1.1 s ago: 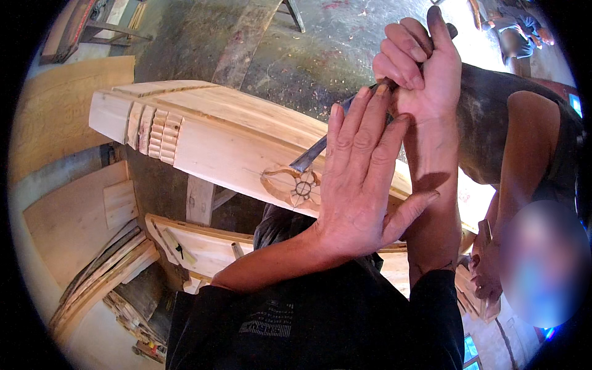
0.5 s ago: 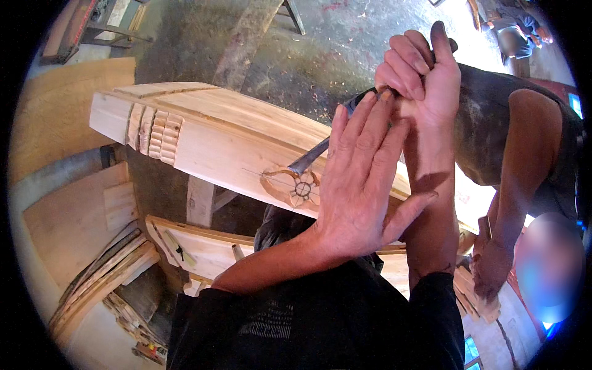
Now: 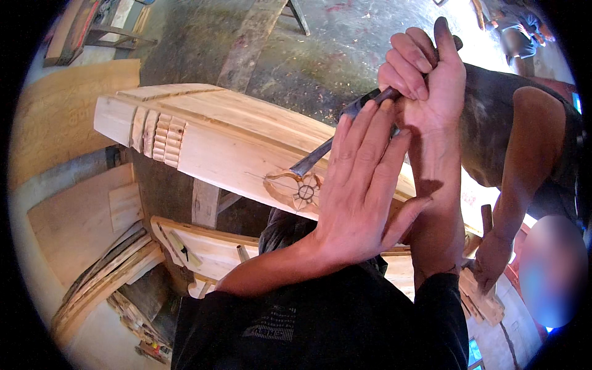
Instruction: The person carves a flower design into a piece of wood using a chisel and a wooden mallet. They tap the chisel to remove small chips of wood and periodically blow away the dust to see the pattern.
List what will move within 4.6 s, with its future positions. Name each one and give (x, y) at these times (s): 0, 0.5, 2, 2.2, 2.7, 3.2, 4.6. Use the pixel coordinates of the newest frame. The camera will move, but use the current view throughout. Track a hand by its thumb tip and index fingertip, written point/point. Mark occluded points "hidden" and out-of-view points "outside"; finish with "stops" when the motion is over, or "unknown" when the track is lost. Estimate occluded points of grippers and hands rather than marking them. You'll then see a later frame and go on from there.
long metal chisel with dark handle: (375, 104) (367, 107) (370, 112) (368, 111) (374, 129) (397, 126) (344, 282)
left hand: (423, 204)/(400, 126) (423, 204)/(392, 129) (421, 205)/(401, 140) (419, 205)/(398, 137) (419, 201)/(400, 139) (405, 253)/(414, 227) (262, 230)/(260, 228)
right hand: (438, 20)/(434, 61) (426, 24)/(423, 64) (429, 31)/(428, 63) (428, 27)/(425, 64) (446, 58)/(439, 90) (471, 58)/(463, 88) (376, 309)/(384, 295)

